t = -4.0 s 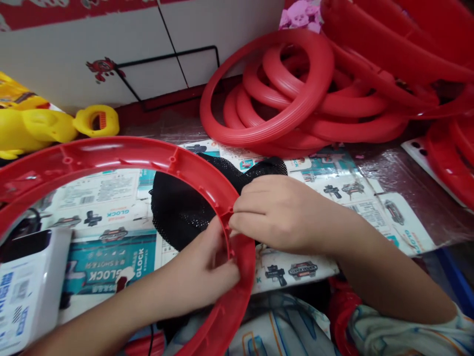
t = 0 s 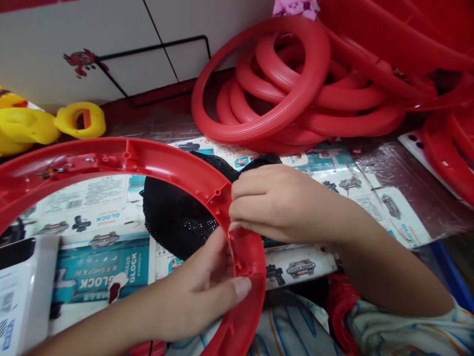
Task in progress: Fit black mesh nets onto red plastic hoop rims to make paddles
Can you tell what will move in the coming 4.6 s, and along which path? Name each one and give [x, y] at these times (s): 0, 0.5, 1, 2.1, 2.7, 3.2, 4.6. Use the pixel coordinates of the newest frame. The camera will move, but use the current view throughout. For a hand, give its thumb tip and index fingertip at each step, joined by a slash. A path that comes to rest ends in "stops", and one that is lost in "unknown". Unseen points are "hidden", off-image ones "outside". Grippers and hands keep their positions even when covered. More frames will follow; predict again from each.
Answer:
red plastic hoop rim: [111, 277] [109, 283] [100, 286] [110, 282] [108, 284] [112, 283] [112, 278]
left hand: [250, 273]/[252, 229] [242, 240]/[246, 225] [238, 258]/[242, 222] [246, 281]/[253, 236] [245, 243]/[247, 248] [247, 247]/[239, 257] [238, 246]/[240, 236]
right hand: [232, 213]/[241, 221] [228, 217]/[241, 226] [239, 221]/[251, 229] [231, 229]/[247, 237] [232, 229]/[246, 237] [232, 236]/[255, 241] [228, 232]/[242, 239]

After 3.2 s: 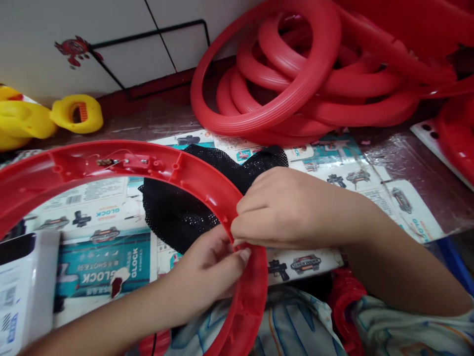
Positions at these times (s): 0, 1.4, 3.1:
red plastic hoop rim: [111, 279] [112, 274] [118, 261]
left hand: [252, 242]/[243, 252] [242, 241]/[244, 231] [246, 244]/[244, 244]
right hand: [236, 231]/[260, 236] [232, 227]/[247, 233] [245, 230]/[265, 238]

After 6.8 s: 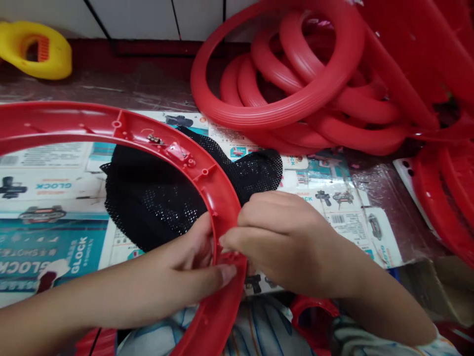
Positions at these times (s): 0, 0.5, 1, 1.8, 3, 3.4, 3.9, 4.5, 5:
red plastic hoop rim: [78, 252] [73, 253] [68, 264] [86, 262] [82, 279] [74, 273] [74, 268] [68, 272] [58, 270]
right hand: [238, 230]/[239, 249] [223, 235]/[231, 239] [233, 236]/[236, 248] [236, 233]/[239, 247] [230, 215]/[238, 222] [235, 210]/[238, 215] [232, 209]/[236, 223] [227, 240]/[241, 258] [230, 219]/[227, 223]

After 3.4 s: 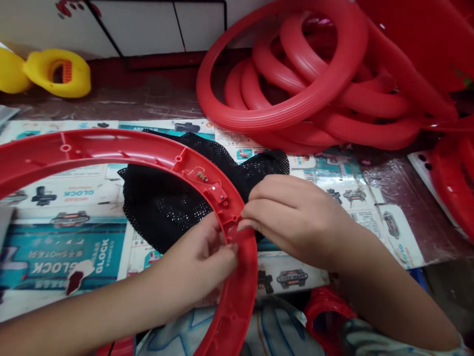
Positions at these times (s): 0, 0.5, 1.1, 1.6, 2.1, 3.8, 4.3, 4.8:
red plastic hoop rim: [100, 272] [98, 268] [97, 272] [92, 267] [57, 239] hidden hidden [226, 284]
black mesh net with white logo: [189, 193] [189, 193] [189, 193] [189, 193] [189, 193] [385, 185] [299, 201] hidden
left hand: [251, 252]/[244, 237] [239, 275]/[248, 258] [249, 268]/[254, 236] [260, 270]/[253, 225] [232, 227]/[229, 204] unknown
right hand: [244, 210]/[247, 215] [241, 210]/[245, 224] [238, 240]/[252, 257] [240, 219]/[237, 224] [252, 217]/[237, 215] unknown

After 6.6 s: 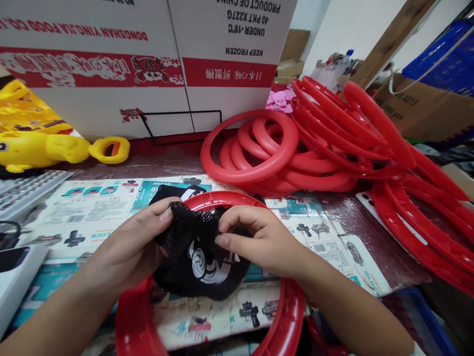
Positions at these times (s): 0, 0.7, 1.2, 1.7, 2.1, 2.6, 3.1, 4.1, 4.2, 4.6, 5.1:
red plastic hoop rim: [211, 292] [211, 292] [211, 292] [200, 291] [198, 288] [198, 285] [197, 285] stops
black mesh net with white logo: [201, 252] hidden [191, 329] [198, 274] [198, 270] stops

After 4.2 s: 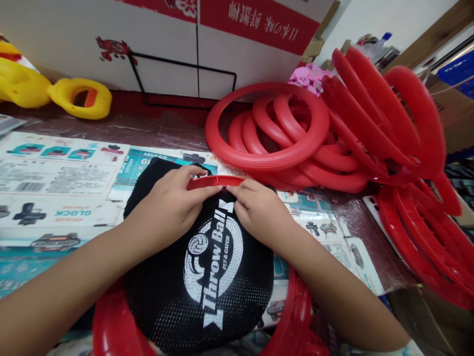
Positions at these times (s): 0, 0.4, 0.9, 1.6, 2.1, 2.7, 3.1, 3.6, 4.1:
left hand: [203, 194]/[221, 186] [202, 194]/[224, 187] [202, 194]/[224, 186] [201, 197]/[224, 185] [201, 198]/[222, 187] [208, 204]/[229, 191] [208, 206]/[228, 191] [208, 209]/[236, 193] [211, 207]/[231, 191]
right hand: [236, 195]/[226, 192] [240, 195]/[228, 193] [240, 193]/[228, 190] [236, 195]/[229, 194] [244, 198]/[237, 202] [251, 192]/[241, 191] [251, 191]/[242, 190] stops

